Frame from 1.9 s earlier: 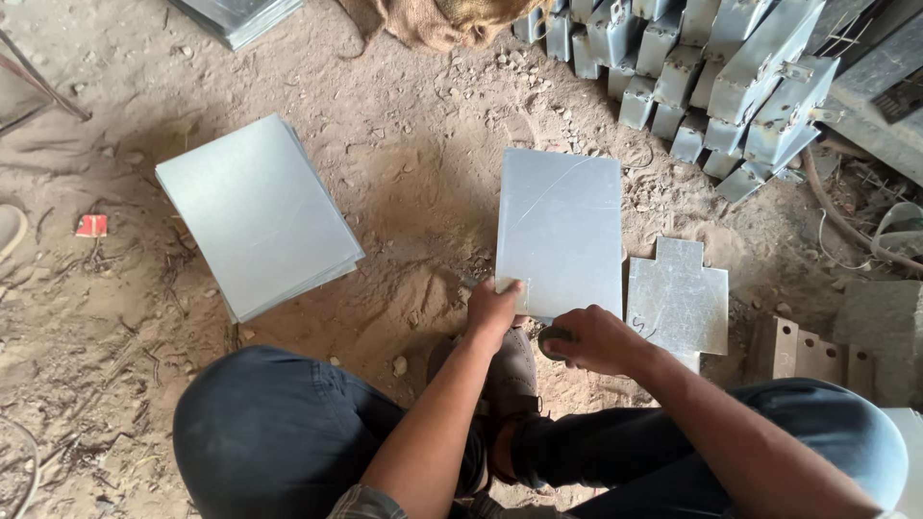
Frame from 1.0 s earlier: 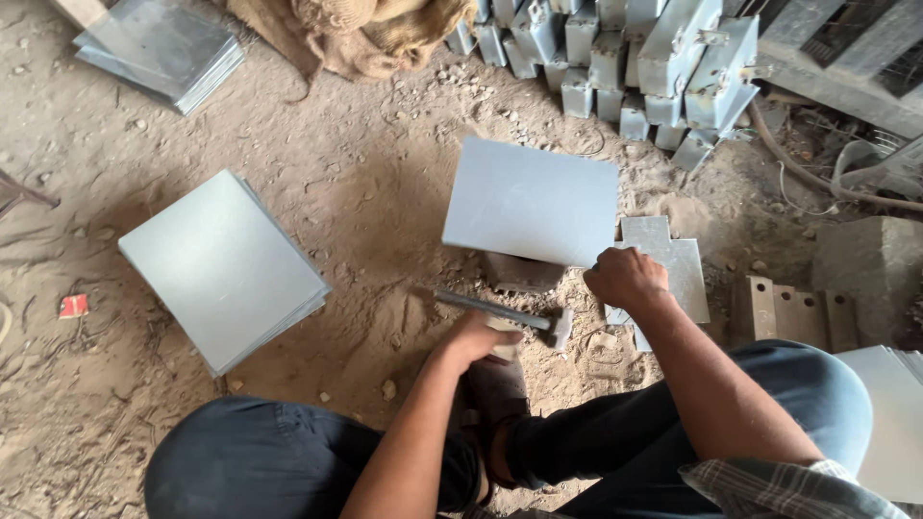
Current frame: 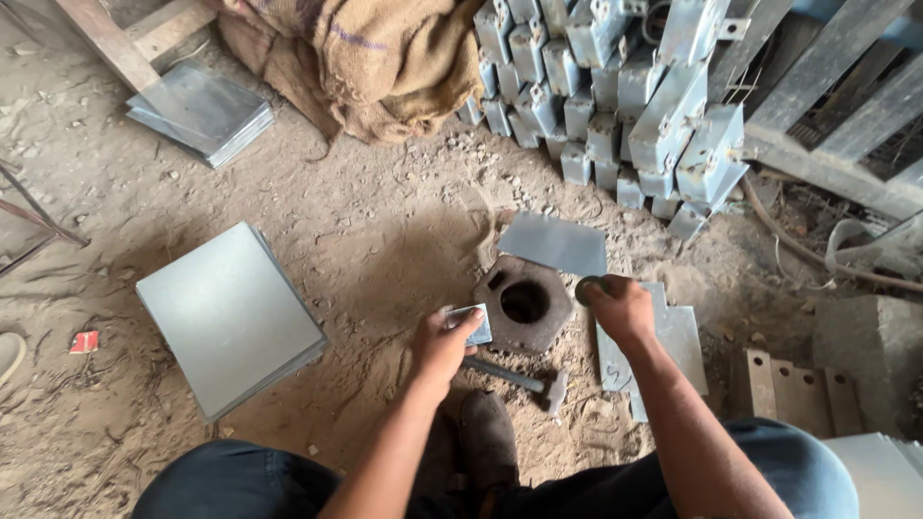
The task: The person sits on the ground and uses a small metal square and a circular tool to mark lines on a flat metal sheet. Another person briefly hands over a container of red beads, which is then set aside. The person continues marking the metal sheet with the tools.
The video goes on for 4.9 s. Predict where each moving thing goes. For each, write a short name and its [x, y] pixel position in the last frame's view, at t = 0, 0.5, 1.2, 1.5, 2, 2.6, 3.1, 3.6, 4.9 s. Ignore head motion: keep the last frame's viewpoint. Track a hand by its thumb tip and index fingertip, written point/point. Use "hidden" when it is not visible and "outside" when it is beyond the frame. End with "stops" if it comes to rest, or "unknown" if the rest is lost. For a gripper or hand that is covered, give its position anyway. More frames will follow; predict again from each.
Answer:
flat rectangular metal sheet: [554, 244] [555, 238] [543, 289] [533, 306] stops
small metal square: [470, 324] [433, 313] [438, 333] [443, 345] [438, 330] [469, 353] stops
dark green ring disc: [588, 290] [599, 261] [502, 340] [462, 382] [615, 268] [620, 305] [616, 324] stops
thin metal scriber: [461, 310] [421, 300] [423, 320] [425, 334] [425, 320] [449, 340] [468, 356] stops
left hand: [478, 312]/[477, 316] [443, 299]/[440, 303] [441, 318]/[436, 327] [445, 331]/[440, 335] [440, 332]/[434, 323] [459, 350]/[451, 346] [458, 351]/[455, 348] [457, 350]/[457, 345] [468, 373]/[459, 333]
right hand: [588, 286]/[587, 286] [603, 253]/[595, 254] [503, 340]/[502, 339] [459, 371]/[453, 369] [604, 272]/[607, 265] [616, 307]/[623, 295] [613, 324]/[621, 314] stops

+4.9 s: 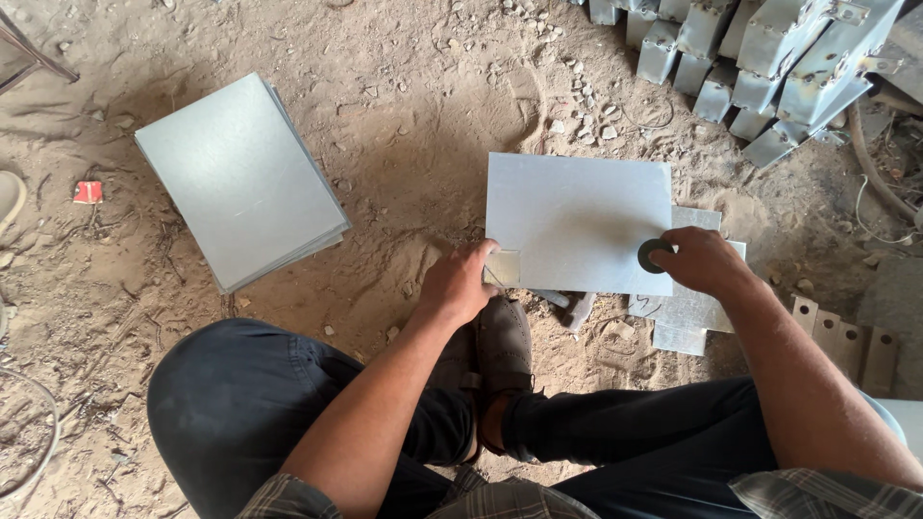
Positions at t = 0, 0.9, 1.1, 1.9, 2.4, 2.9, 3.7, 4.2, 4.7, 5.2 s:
left hand: [494, 289]/[489, 247] [488, 285]/[484, 246] [488, 286]/[483, 243] [490, 294]/[477, 234] [489, 294]/[479, 236] [485, 291]/[480, 247] [494, 297]/[476, 232] [491, 293]/[459, 251] [490, 288]/[469, 279] [482, 278]/[436, 248]

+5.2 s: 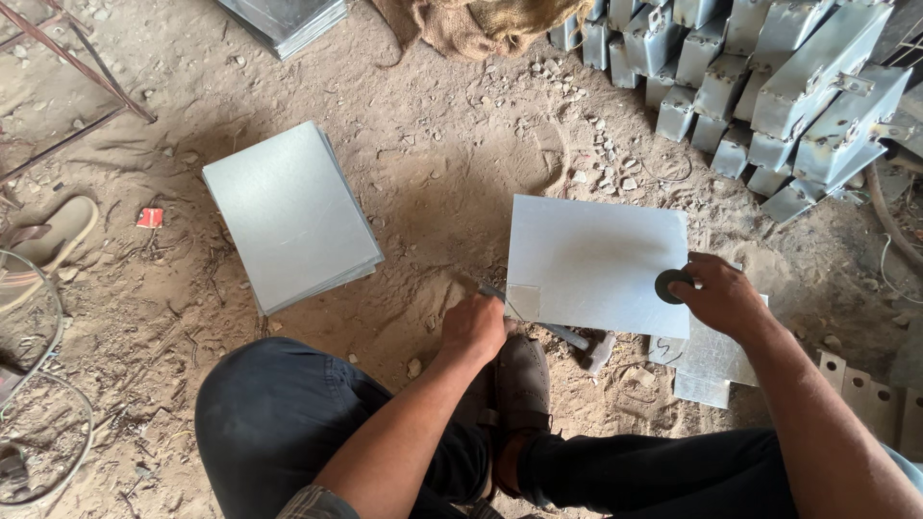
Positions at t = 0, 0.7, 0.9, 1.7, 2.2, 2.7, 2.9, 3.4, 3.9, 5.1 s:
dark green ring disc: [674, 285] [673, 282] [674, 283] [672, 284] [672, 283] [672, 283] [673, 282] [672, 281] [673, 288] [652, 298]
left hand: [504, 310]/[461, 279] [506, 320]/[488, 325] [477, 313]/[472, 305] [515, 322]/[508, 278] [515, 321]/[508, 279] [527, 330]/[484, 259] [516, 327]/[486, 315] [506, 323]/[487, 318] [494, 340]/[485, 327] [490, 331]/[487, 326]
right hand: [672, 287]/[682, 283] [673, 283]/[683, 280] [673, 284]/[683, 277] [673, 285]/[682, 278] [672, 285]/[681, 278] [673, 285]/[682, 278] [673, 282]/[682, 275] [670, 283]/[680, 274] [674, 288]/[687, 268] [651, 303]/[657, 291]

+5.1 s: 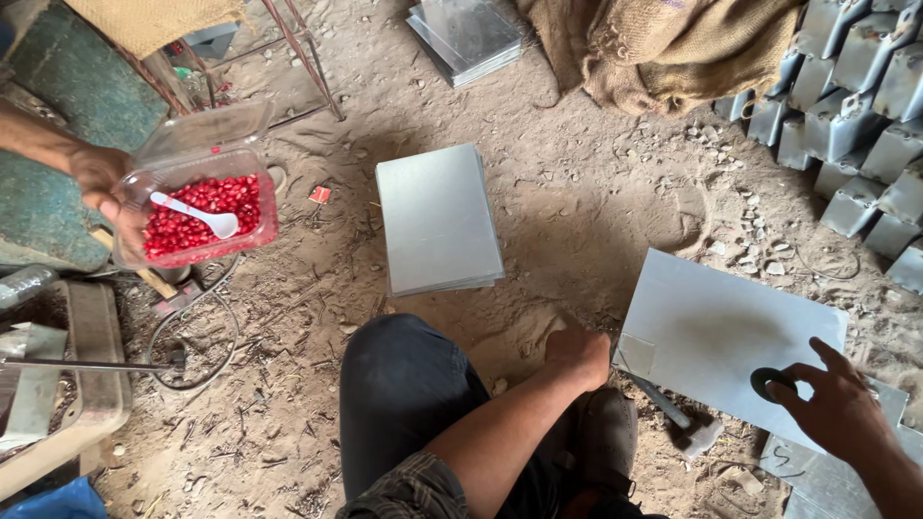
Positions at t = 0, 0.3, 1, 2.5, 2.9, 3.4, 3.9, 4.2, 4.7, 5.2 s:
flat rectangular metal sheet: [728, 346] [728, 346] [721, 327] [743, 348] [735, 325] [723, 322] [728, 326] [746, 345] [725, 334] [764, 354]
small metal square: [633, 356] [633, 356] [632, 349] hidden [639, 343] [635, 337] [639, 344] [641, 348] [643, 354] [660, 387]
dark green ring disc: [773, 385] [767, 388] [686, 337] [677, 351] [749, 340] [721, 330] [692, 332] [696, 343] [697, 365] [705, 387]
left hand: [588, 363]/[585, 358] [597, 334]/[594, 339] [644, 339]/[634, 339] [663, 366]/[657, 357] [641, 328]/[634, 325] [583, 269]/[599, 279] [637, 333]/[639, 342] [650, 341]/[641, 350] [648, 341]/[640, 350] [632, 357]/[608, 327]
right hand: [771, 390]/[780, 380] [754, 391]/[772, 382] [679, 343]/[692, 326] [655, 363]/[671, 333] [708, 340]/[720, 314] [723, 326]/[715, 310] [667, 340]/[683, 319] [675, 356]/[690, 341] [693, 372]/[701, 348] [701, 344]/[718, 305]

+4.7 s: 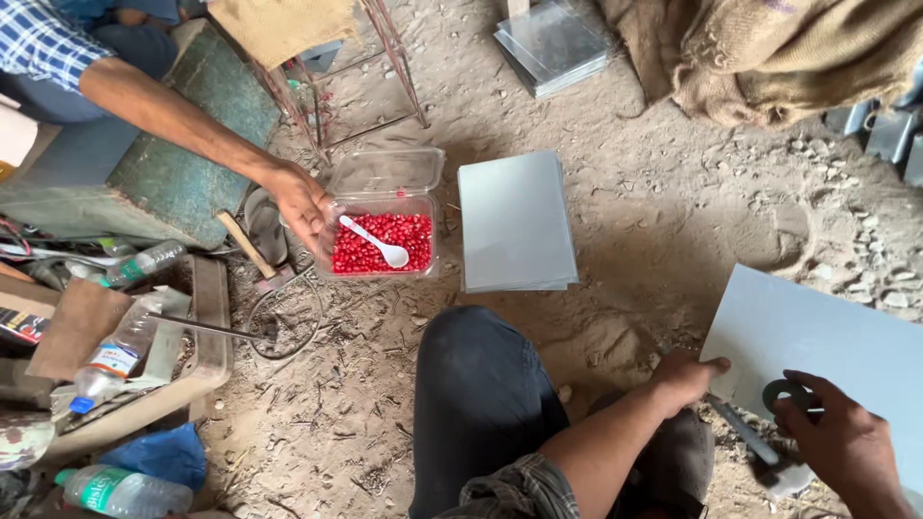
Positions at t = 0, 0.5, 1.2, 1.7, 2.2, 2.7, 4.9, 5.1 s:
flat rectangular metal sheet: [822, 368] [843, 341] stops
small metal square: [720, 378] [743, 361] stops
dark green ring disc: [787, 398] [793, 357] stops
white plastic spoon: [378, 244] [378, 244] [378, 244] [378, 244] [386, 271] [394, 267] [425, 245] [425, 248]
left hand: [726, 364]/[715, 374] [712, 380]/[685, 345] [381, 484]/[384, 420] [557, 436]/[554, 385] [556, 435]/[550, 399] [559, 430]/[553, 396] unknown
right hand: [779, 405]/[790, 380] [794, 375]/[819, 335] [539, 247]/[540, 214] [377, 252]/[378, 244] [353, 247]/[336, 235] [353, 247]/[352, 228] [439, 241]/[434, 233] [443, 244]/[443, 241]

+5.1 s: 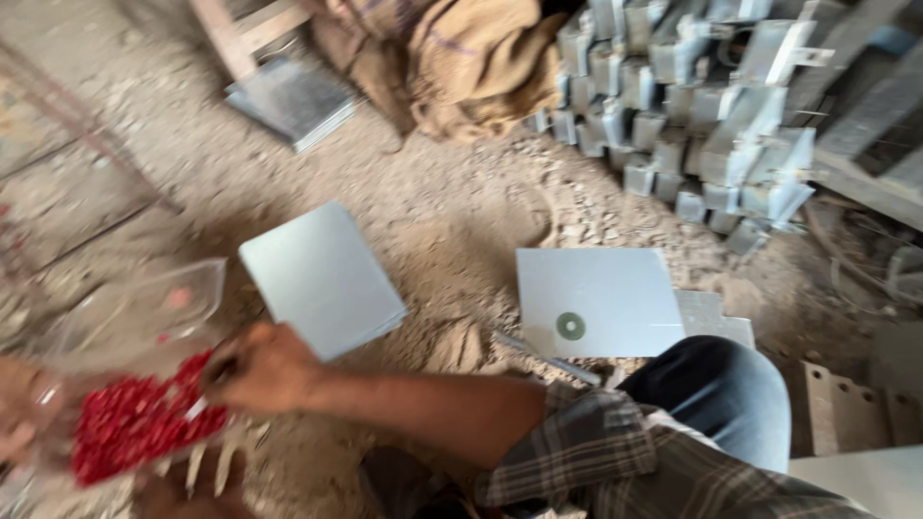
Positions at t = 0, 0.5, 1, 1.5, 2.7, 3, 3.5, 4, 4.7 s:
white plastic spoon: [195, 409] [195, 388] [198, 372] [256, 310] [30, 348] [222, 306] [155, 374] hidden hidden
left hand: [129, 489]/[145, 468] [140, 476]/[150, 455] [245, 447]/[264, 425] [309, 436]/[329, 413] unknown
right hand: [216, 395]/[218, 388] [223, 353]/[221, 350] [228, 324]/[222, 322] [289, 241]/[287, 243] [102, 267]/[118, 268] [243, 258]/[245, 253] [380, 281]/[385, 247] [622, 285]/[614, 254] [571, 332]/[557, 294]

